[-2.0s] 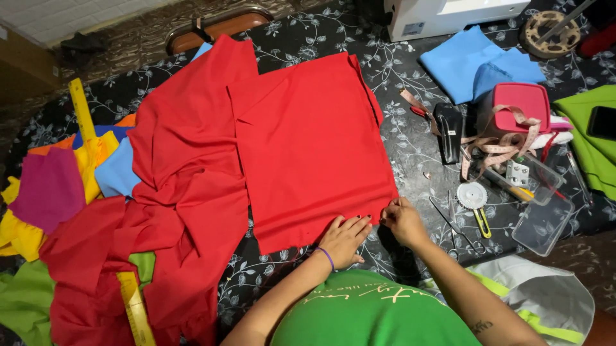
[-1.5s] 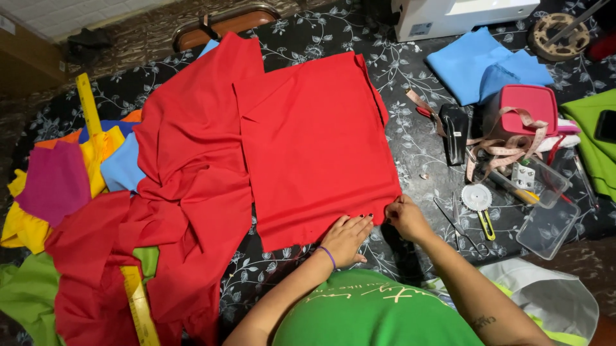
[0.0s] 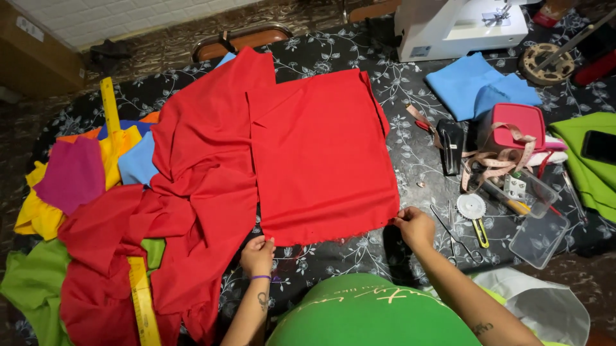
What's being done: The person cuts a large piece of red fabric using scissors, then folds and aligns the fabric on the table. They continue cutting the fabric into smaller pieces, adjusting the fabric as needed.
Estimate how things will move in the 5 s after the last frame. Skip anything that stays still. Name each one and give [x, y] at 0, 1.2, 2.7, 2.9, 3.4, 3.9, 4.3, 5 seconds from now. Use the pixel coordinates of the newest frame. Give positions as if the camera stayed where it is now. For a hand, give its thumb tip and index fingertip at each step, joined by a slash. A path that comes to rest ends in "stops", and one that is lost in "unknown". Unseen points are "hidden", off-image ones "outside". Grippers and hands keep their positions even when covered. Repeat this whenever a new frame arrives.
left hand: [273, 241]/[266, 238] [272, 242]/[261, 239] [340, 214]/[340, 210] [339, 212]/[340, 208] [343, 211]/[349, 206] [350, 215]/[351, 214] [347, 215]/[349, 213] [355, 220]/[356, 218]
right hand: [393, 221]/[398, 218] [383, 206]/[387, 206] [358, 200]/[374, 187] [355, 213]/[371, 187] [361, 194]/[354, 194] [361, 206]/[359, 201] [378, 194]/[377, 191] [371, 205]/[372, 203]

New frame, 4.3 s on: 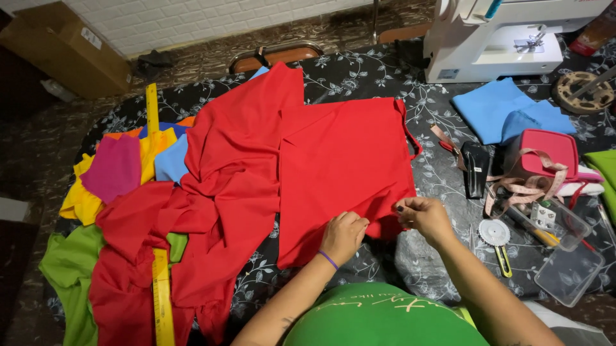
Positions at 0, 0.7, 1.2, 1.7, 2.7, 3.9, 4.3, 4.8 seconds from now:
red fabric panel: [343, 173] [345, 177] [346, 179] [347, 180] [348, 179] [350, 180] [347, 182] [348, 217]
left hand: [365, 227]/[367, 225] [373, 232]/[375, 230] [377, 235]/[376, 235] [378, 236]/[377, 237] [381, 235]/[379, 236] [351, 253]/[350, 238] [291, 248]/[294, 240] [220, 169]/[231, 159]
right hand: [398, 209]/[398, 206] [390, 218]/[391, 217] [398, 221]/[398, 220] [402, 224]/[400, 223] [383, 240]/[386, 233] [399, 226]/[400, 220] [417, 212]/[414, 204] [488, 133]/[492, 124]

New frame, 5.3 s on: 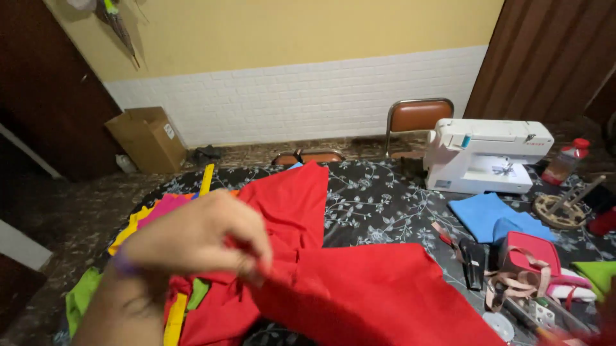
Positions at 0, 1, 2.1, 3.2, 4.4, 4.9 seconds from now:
red fabric panel: [371, 293] [364, 222] [364, 285] [364, 272] [365, 266] [363, 265]
left hand: [266, 274]/[263, 275] [295, 272]/[296, 269] outside [309, 286]/[302, 280] [318, 245]/[311, 244] [318, 247]/[306, 237]
right hand: [506, 235]/[506, 241] [470, 264]/[464, 255] outside [424, 312]/[429, 316] [410, 249]/[415, 252] [394, 252]/[406, 240]

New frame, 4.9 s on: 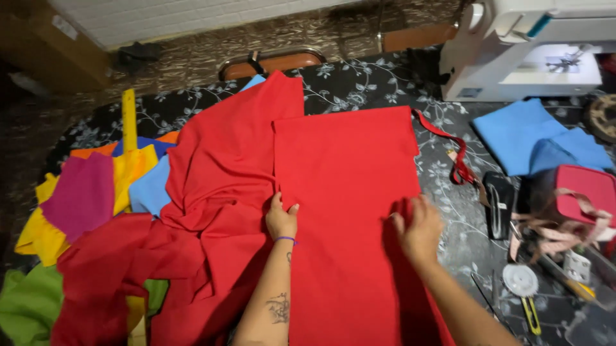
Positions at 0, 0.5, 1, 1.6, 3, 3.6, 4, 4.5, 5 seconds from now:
red fabric panel: [354, 231] [353, 236] [358, 247] [351, 214] [351, 195] [357, 139] [359, 157] [358, 175] [360, 189]
left hand: [296, 206]/[279, 194] [326, 271]/[298, 243] [290, 244]/[279, 234] [278, 191]/[271, 182] [279, 143]/[281, 143] [268, 52]/[254, 28] [298, 126]/[282, 107] [302, 204]/[301, 206] [308, 245]/[292, 257]
right hand: [396, 215]/[412, 199] [391, 271]/[415, 245] [421, 269]/[435, 269] [420, 177]/[423, 172] [406, 149]/[402, 146] [425, 57]/[426, 25] [419, 109]/[432, 96] [420, 189]/[431, 189] [428, 252]/[439, 265]

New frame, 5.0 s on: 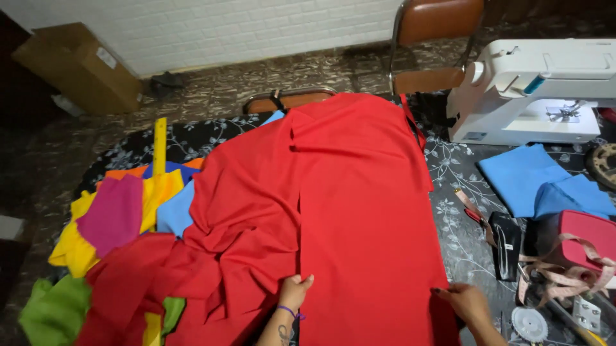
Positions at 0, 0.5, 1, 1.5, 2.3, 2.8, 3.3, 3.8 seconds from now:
red fabric panel: [366, 221] [366, 242] [360, 262] [365, 263] [359, 245] [369, 242] [364, 241] [360, 226]
metal scissors: outside outside outside outside outside [495, 339] [475, 269] [464, 250]
left hand: [314, 274]/[298, 285] [310, 319]/[314, 316] outside outside [367, 345]/[342, 300] outside/[369, 304] [396, 342]/[387, 291] [393, 337]/[385, 285]
right hand: [432, 288]/[443, 301] [444, 340]/outside outside outside outside outside [497, 286]/[485, 274] [486, 257]/[472, 253]

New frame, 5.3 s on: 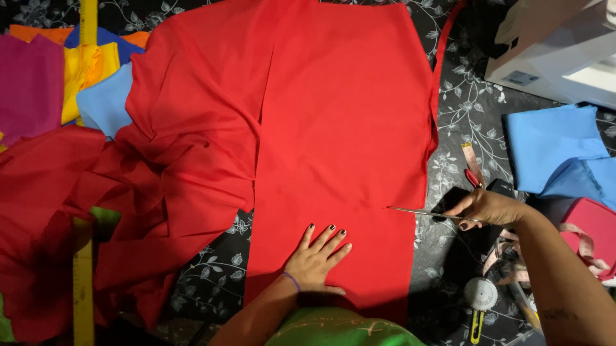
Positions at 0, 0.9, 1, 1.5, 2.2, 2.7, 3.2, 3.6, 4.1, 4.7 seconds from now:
metal scissors: [438, 215] [421, 214] [420, 214] [410, 212] [404, 213] [388, 213] [386, 211] [374, 208] [374, 210] [359, 209]
right hand: [458, 227]/[445, 218] [440, 226]/[425, 215] [440, 225]/[427, 215] [430, 218]/[416, 211] [419, 221]/[408, 215] [403, 225]/[390, 216] [402, 224]/[389, 213] [390, 221]/[378, 210] [386, 219]/[373, 211] [373, 221]/[362, 213]

